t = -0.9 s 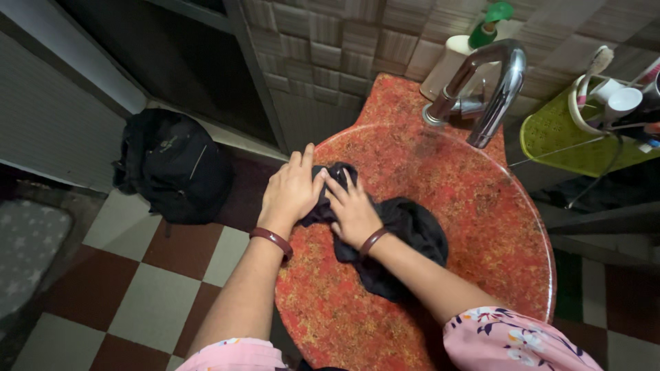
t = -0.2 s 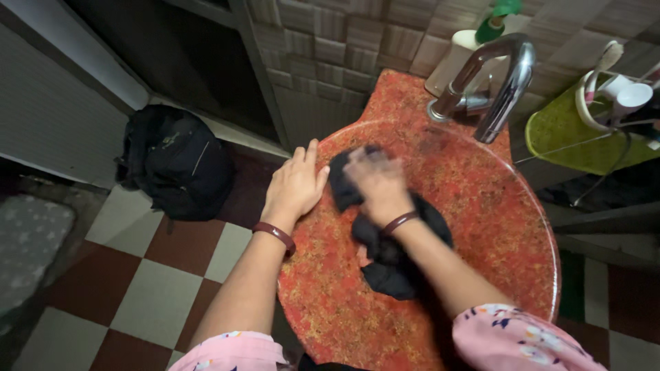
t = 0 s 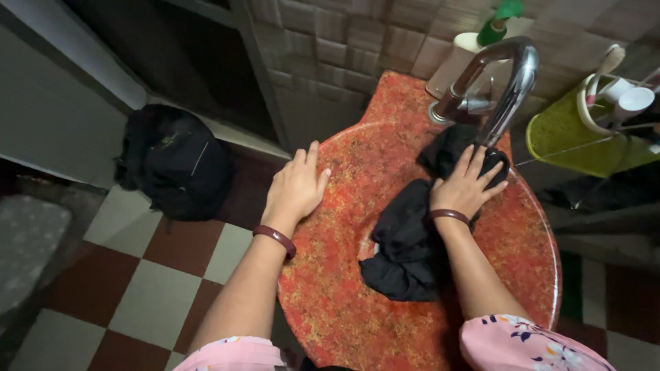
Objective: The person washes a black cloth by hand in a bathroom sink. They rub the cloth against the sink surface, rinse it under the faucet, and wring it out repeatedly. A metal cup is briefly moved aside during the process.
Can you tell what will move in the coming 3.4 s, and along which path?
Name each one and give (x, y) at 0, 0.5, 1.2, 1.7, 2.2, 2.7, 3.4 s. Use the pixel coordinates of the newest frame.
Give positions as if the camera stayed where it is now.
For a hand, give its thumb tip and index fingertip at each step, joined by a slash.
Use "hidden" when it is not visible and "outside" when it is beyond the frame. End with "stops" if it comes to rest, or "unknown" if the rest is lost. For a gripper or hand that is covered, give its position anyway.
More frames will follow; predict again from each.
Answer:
black cloth: (415, 229) (393, 258) (398, 270) (376, 269) (386, 243) (396, 245) (383, 250)
left hand: (327, 170)/(312, 142) (327, 169)/(311, 141) (328, 174)/(311, 142) (327, 159)/(322, 134) stops
right hand: (433, 177)/(464, 141) (340, 286)/(323, 267) (357, 326)/(340, 307) (309, 259)/(323, 243) (335, 181)/(347, 180) (361, 185)/(368, 184) (333, 190)/(344, 187)

